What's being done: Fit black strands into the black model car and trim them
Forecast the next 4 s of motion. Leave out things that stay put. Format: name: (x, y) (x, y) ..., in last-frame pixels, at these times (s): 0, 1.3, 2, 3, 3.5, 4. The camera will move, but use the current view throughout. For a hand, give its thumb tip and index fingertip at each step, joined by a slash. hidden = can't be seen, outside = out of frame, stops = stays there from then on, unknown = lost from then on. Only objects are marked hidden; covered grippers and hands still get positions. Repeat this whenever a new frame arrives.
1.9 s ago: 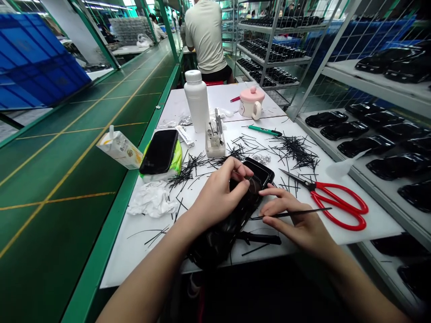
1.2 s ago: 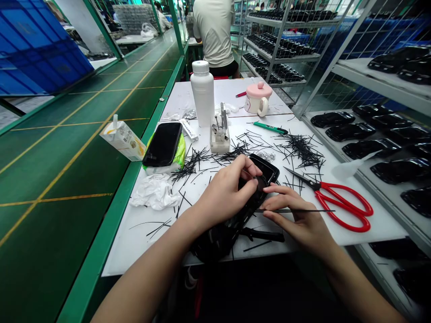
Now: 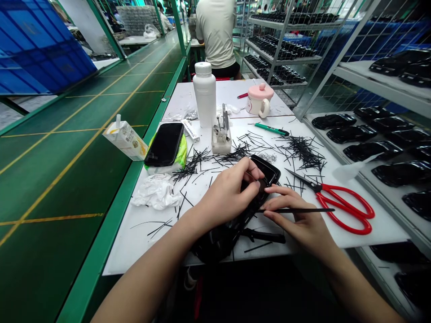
black model car: (237, 210) (237, 214) (235, 217) (233, 215) (230, 217) (228, 217)
black tweezers: (296, 211) (286, 201) (281, 206) (310, 183) (289, 205) (289, 205)
left hand: (257, 184)/(257, 183) (257, 187)/(261, 185) (255, 188)/(259, 186) (254, 185)/(257, 184) (248, 186)/(255, 187) (250, 194)/(258, 194)
right hand: (266, 214)/(267, 215) (257, 207)/(261, 212) (260, 207)/(268, 215) (294, 185)/(316, 195) (225, 129)/(224, 126) (228, 85)/(240, 100)

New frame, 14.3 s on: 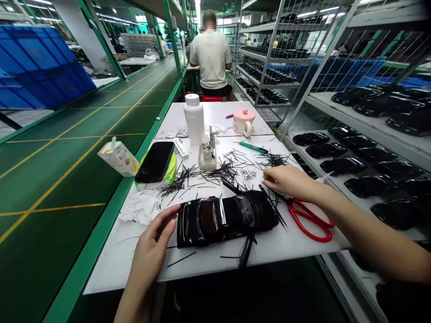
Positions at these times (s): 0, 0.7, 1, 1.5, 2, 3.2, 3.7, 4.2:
black model car: (228, 218) (229, 215) (223, 217) (223, 219) (219, 220) (211, 218) (205, 223) (205, 223)
black tweezers: (272, 203) (272, 199) (303, 184) (263, 230) (242, 234) (280, 207) (273, 209) (273, 209)
left hand: (177, 218)/(178, 209) (215, 235)/(201, 208) (205, 238)/(186, 212) (206, 238)/(185, 214) (198, 237)/(179, 212) (194, 243)/(194, 244) (191, 246)/(191, 251) (178, 247)/(171, 248)
right hand: (266, 182)/(270, 186) (278, 207)/(285, 211) (277, 206)/(280, 190) (235, 241)/(235, 237) (220, 239)/(222, 240) (273, 208)/(281, 215) (256, 169)/(252, 171) (249, 172)/(252, 172)

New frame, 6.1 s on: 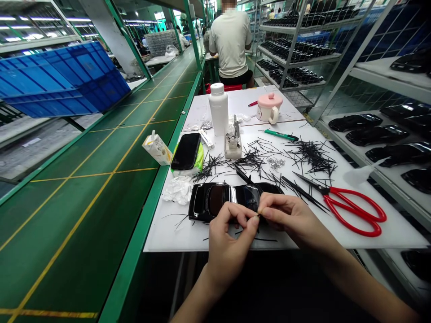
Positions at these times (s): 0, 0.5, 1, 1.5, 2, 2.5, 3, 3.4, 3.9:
left hand: (254, 217)/(244, 230) (257, 220)/(247, 234) (257, 221)/(248, 236) (257, 221)/(247, 235) (258, 223)/(247, 237) (255, 221)/(240, 237) (254, 222)/(239, 239) (253, 222)/(238, 240) (256, 225)/(242, 241)
right hand: (259, 211)/(260, 219) (261, 214)/(264, 222) (261, 214)/(266, 221) (261, 216)/(265, 224) (260, 216)/(262, 225) (261, 216)/(261, 223) (259, 216)/(261, 224) (258, 216)/(260, 223) (260, 220)/(263, 227)

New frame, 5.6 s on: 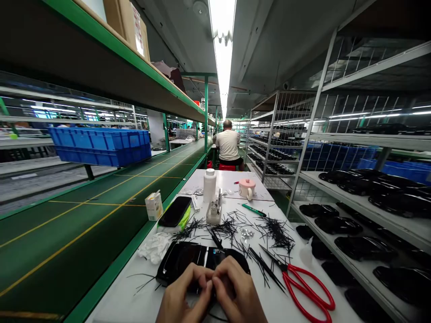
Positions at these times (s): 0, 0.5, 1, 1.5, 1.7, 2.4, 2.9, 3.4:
left hand: (212, 280)/(204, 294) (213, 278)/(208, 281) (217, 273)/(214, 277) (203, 276)/(202, 278) (199, 281)/(196, 278) (202, 279)/(199, 285) (201, 282)/(198, 286) (203, 281)/(198, 263)
right hand: (218, 280)/(215, 286) (220, 269)/(220, 279) (226, 272)/(223, 274) (228, 273)/(227, 278) (226, 277)/(226, 282) (226, 275)/(219, 277) (210, 279)/(201, 278) (219, 285)/(214, 294)

